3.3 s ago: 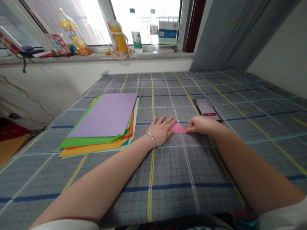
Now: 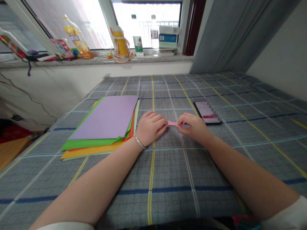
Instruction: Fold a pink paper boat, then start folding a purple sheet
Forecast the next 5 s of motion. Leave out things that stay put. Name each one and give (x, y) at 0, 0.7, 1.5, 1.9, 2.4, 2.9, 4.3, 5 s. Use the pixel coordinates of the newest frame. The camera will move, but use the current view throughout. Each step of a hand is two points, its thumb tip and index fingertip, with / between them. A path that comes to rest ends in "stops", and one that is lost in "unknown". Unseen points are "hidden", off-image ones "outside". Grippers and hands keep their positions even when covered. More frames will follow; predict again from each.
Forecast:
pink paper boat: (172, 124) (170, 122) (170, 125) (170, 124) (175, 115) (168, 118) (169, 120) (174, 121)
left hand: (167, 125)/(166, 126) (170, 126)/(168, 126) (171, 129)/(163, 128) (168, 129)/(160, 126) (163, 120)/(160, 118) (169, 119)/(171, 113) (172, 122)/(169, 111) (172, 124)/(173, 110)
right hand: (179, 126)/(179, 128) (172, 127)/(172, 127) (175, 126)/(176, 129) (178, 125)/(179, 127) (183, 117)/(185, 119) (168, 128)/(172, 123) (170, 125)/(169, 116) (174, 121)/(172, 117)

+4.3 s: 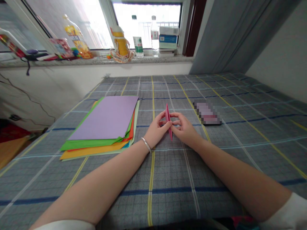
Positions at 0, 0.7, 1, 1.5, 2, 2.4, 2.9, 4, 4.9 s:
pink paper boat: (169, 121) (174, 122) (172, 125) (171, 126) (172, 129) (171, 128) (171, 128) (173, 128) (171, 128)
left hand: (172, 122)/(169, 111) (173, 125)/(173, 111) (166, 127)/(172, 113) (163, 127)/(170, 113) (163, 128)/(172, 119) (161, 129)/(170, 123) (164, 128)/(170, 126) (170, 128)/(171, 122) (169, 132)/(163, 130)
right hand: (170, 126)/(169, 116) (174, 122)/(172, 118) (175, 122)/(170, 118) (176, 122)/(170, 116) (179, 125)/(171, 120) (178, 129)/(171, 121) (175, 125)/(172, 120) (169, 135)/(171, 122) (169, 136)/(180, 133)

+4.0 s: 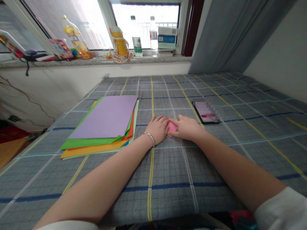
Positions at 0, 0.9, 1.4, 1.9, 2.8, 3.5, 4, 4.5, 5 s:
pink paper boat: (172, 127) (170, 126) (170, 122) (169, 118) (170, 117) (170, 121) (171, 118) (170, 122) (171, 124)
left hand: (169, 126)/(170, 121) (168, 131)/(162, 128) (169, 127)/(164, 121) (171, 126)/(170, 125) (163, 117)/(165, 117) (167, 120)/(167, 123) (165, 118)/(165, 119) (169, 121)/(169, 122) (169, 120)/(169, 122)
right hand: (168, 133)/(170, 120) (168, 134)/(179, 131) (171, 127)/(179, 124) (170, 126)/(171, 124) (173, 121)/(172, 119) (172, 122)/(172, 124) (176, 121)/(175, 118) (171, 122)/(171, 122) (171, 121)/(172, 121)

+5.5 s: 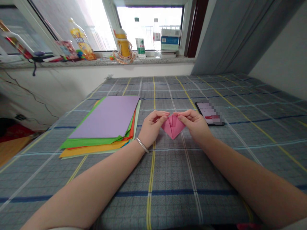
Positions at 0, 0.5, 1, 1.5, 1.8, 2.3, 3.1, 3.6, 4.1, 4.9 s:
left hand: (168, 116)/(168, 118) (168, 122)/(171, 120) (167, 124)/(170, 125) (166, 130)/(167, 126) (166, 129)/(163, 125) (164, 124)/(157, 125) (161, 119)/(160, 118) (169, 129)/(172, 127) (170, 129)/(172, 128) (159, 115)/(156, 120)
right hand: (178, 116)/(180, 117) (178, 122)/(173, 122) (178, 124)/(179, 125) (182, 134)/(188, 128) (185, 129)/(193, 127) (187, 122)/(195, 126) (186, 117)/(189, 119) (179, 126)/(182, 125) (178, 125)/(180, 126) (184, 120)/(186, 122)

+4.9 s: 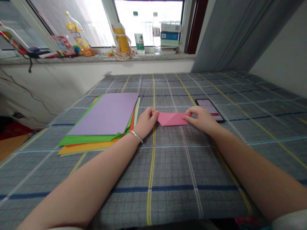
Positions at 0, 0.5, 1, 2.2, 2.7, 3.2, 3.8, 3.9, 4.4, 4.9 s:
pink paper boat: (172, 119) (171, 122) (172, 122) (173, 124) (173, 124) (172, 124) (172, 123) (172, 124) (176, 124) (173, 121)
left hand: (158, 112)/(156, 117) (157, 115)/(154, 119) (165, 120)/(167, 116) (166, 128)/(166, 116) (163, 129)/(156, 121) (153, 122)/(150, 124) (150, 110)/(155, 109) (157, 115)/(159, 110) (166, 127)/(166, 127) (161, 121)/(162, 121)
right hand: (183, 117)/(186, 119) (179, 118)/(180, 120) (175, 122)/(178, 122) (178, 129)/(182, 120) (184, 128)/(187, 122) (190, 123)/(188, 124) (193, 118)/(186, 114) (192, 115)/(185, 113) (180, 127)/(175, 123) (184, 126)/(180, 126)

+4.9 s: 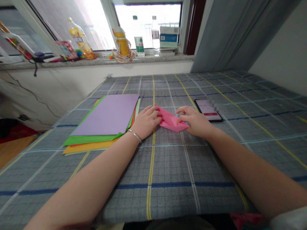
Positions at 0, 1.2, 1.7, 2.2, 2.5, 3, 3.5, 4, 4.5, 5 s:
left hand: (160, 121)/(161, 121) (166, 124)/(166, 124) (165, 125)/(167, 124) (167, 126)/(168, 126) (167, 127)/(169, 127) (167, 127)/(168, 128) (166, 127)/(168, 128) (161, 127)/(167, 123) (163, 124)/(167, 123) (155, 119)/(163, 114)
right hand: (183, 125)/(179, 126) (180, 121)/(173, 120) (177, 124)/(174, 126) (177, 126)/(175, 127) (175, 128)/(174, 129) (177, 127)/(174, 129) (178, 126)/(175, 129) (182, 127)/(175, 126) (179, 123)/(175, 124) (176, 125)/(182, 119)

